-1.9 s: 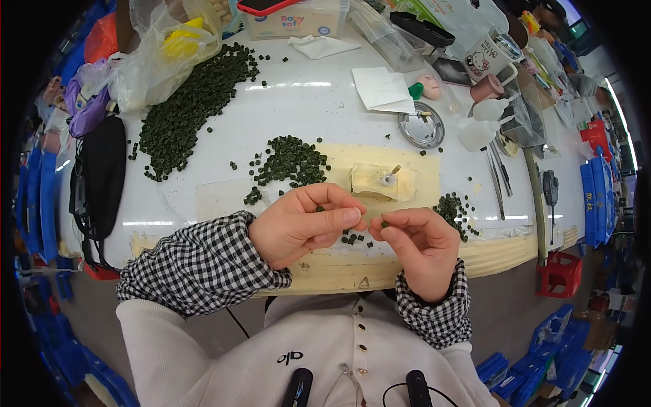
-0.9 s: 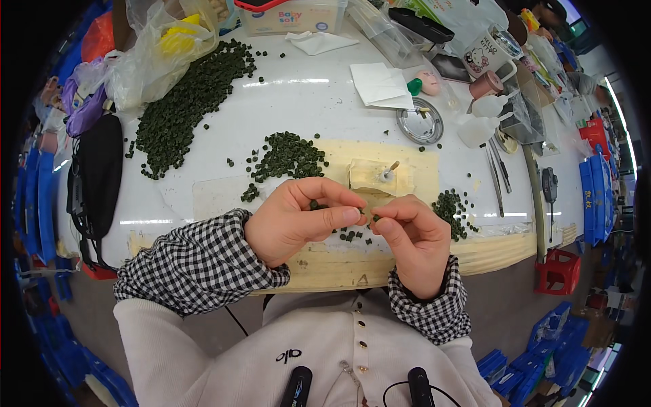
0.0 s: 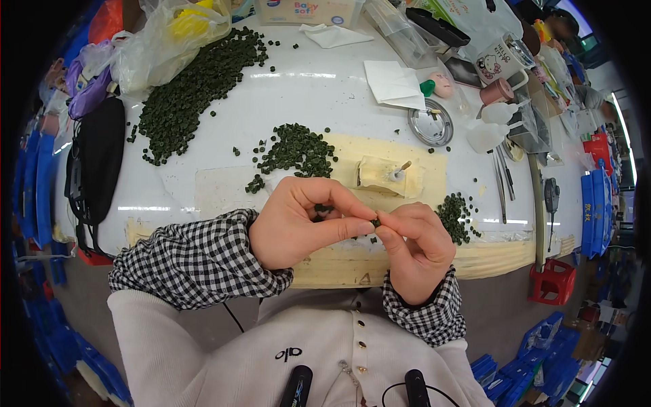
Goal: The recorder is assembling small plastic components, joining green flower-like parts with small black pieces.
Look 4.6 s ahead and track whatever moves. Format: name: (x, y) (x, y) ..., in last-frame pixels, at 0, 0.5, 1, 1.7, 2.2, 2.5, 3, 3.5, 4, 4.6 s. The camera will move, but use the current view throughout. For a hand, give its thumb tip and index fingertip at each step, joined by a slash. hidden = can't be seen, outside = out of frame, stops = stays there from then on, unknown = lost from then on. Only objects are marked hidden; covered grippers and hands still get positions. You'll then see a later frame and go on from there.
wooden-handled glue needle: (404, 167) (404, 167) (404, 167) (404, 167) (404, 167) (404, 167) (405, 165) (411, 206) (407, 206) (419, 164)
small dark green plastic component: (375, 222) (370, 205) (369, 206) (369, 216) (371, 217) (371, 212) (369, 208) stops
left hand: (362, 229)/(365, 217) (356, 215)/(360, 198) (354, 217)/(361, 199) (352, 223)/(360, 210) (353, 226)/(360, 209) (355, 221)/(360, 205) stops

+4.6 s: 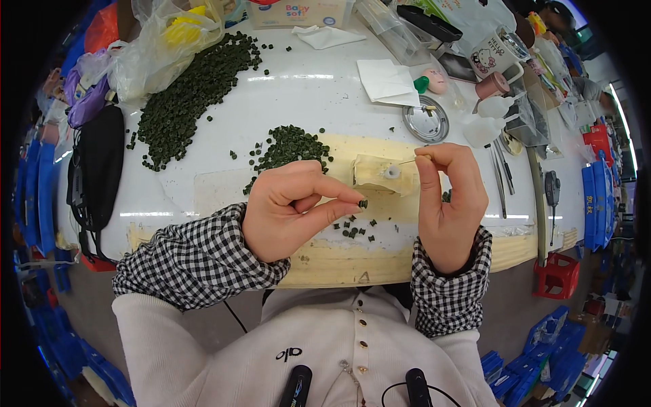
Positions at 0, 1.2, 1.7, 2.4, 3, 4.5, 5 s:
wooden-handled glue needle: (413, 161) (392, 167) stops
left hand: (346, 214)/(353, 200) (346, 213)/(351, 202) (342, 211)/(356, 199) (346, 209)/(353, 196) (344, 210)/(352, 199) (355, 229)/(357, 217) (346, 193)/(357, 192)
right hand: (422, 161)/(428, 158) (378, 231)/(365, 204) (379, 231)/(365, 203) (384, 229)/(368, 198) (383, 229)/(368, 198) (425, 217)/(419, 196) (463, 208)/(462, 198)

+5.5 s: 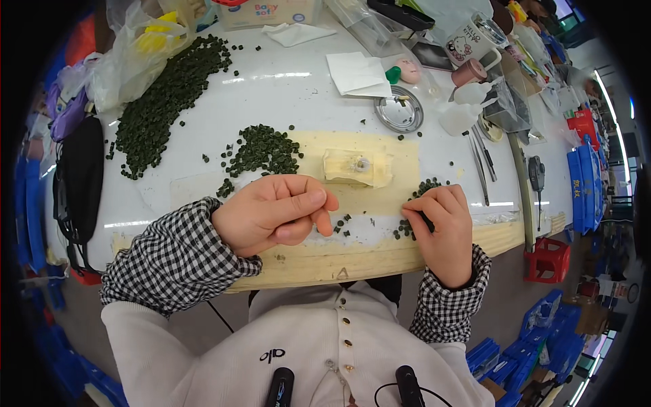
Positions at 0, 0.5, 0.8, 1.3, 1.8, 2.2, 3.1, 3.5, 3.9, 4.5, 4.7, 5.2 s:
small dark green plastic component: hidden hidden (385, 206) (382, 209) (348, 215) (340, 213) (345, 212) (341, 196) (332, 190) stops
left hand: (316, 194)/(332, 208) (314, 181)/(331, 199) (317, 193)/(334, 198) (319, 203)/(334, 199) (322, 204)/(337, 202) (325, 207)/(333, 212) (332, 211)/(334, 214) (326, 206)/(332, 197) (314, 200)/(323, 184) stops
right hand: (413, 212)/(417, 207) (406, 212)/(406, 201) (387, 213)/(382, 197) (381, 220)/(378, 199) (353, 221)/(353, 199) (345, 221)/(341, 200) (345, 221)/(352, 207) (348, 220)/(345, 193) (349, 222)/(335, 189) stops

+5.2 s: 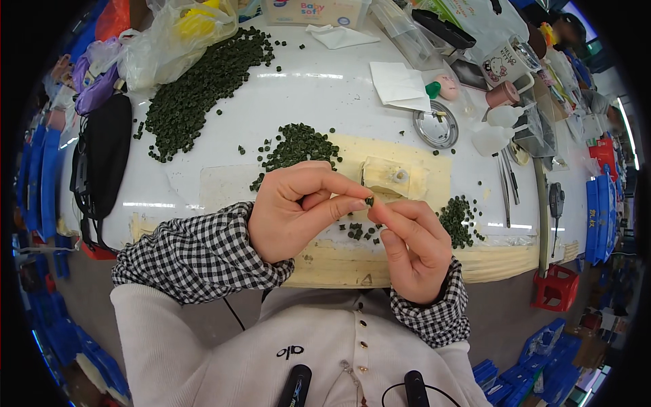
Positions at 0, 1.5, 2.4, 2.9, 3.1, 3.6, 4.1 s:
wooden-handled glue needle: (402, 172) (406, 200) (404, 167) stops
small dark green plastic component: (369, 201) (370, 208) (365, 192) (365, 194) (366, 196) (366, 188) (367, 190)
right hand: (382, 229)/(375, 201) (405, 200)/(402, 190) (403, 209)/(400, 181) (378, 224)/(370, 193) stops

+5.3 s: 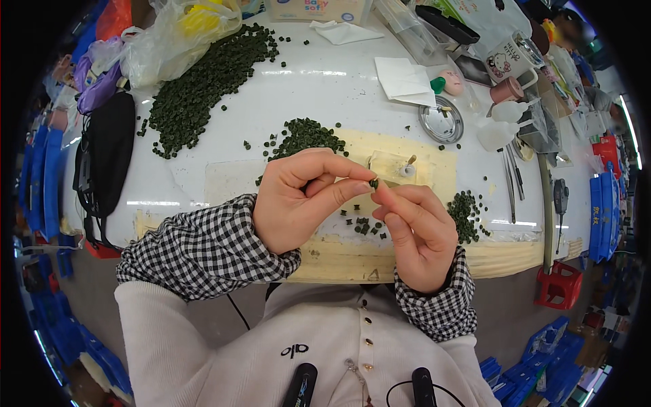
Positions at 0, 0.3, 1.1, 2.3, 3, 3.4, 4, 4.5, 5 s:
small dark green plastic component: hidden hidden hidden hidden (412, 223) (410, 225) (390, 220) stops
left hand: (356, 192)/(367, 177) (355, 193)/(365, 178) (354, 223)/(362, 214) (373, 218)/(387, 231) (368, 214)/(384, 218) (367, 207)/(381, 213) (365, 213)/(377, 212) (369, 221)/(377, 215) (369, 220)/(375, 216)
right hand: (387, 215)/(378, 186) (386, 215)/(378, 186) (467, 208)/(469, 202) (436, 218)/(441, 205) (412, 231)/(410, 212) (408, 234)/(409, 217) (390, 229)/(392, 211) (382, 233)/(386, 213) (383, 232)/(388, 212)

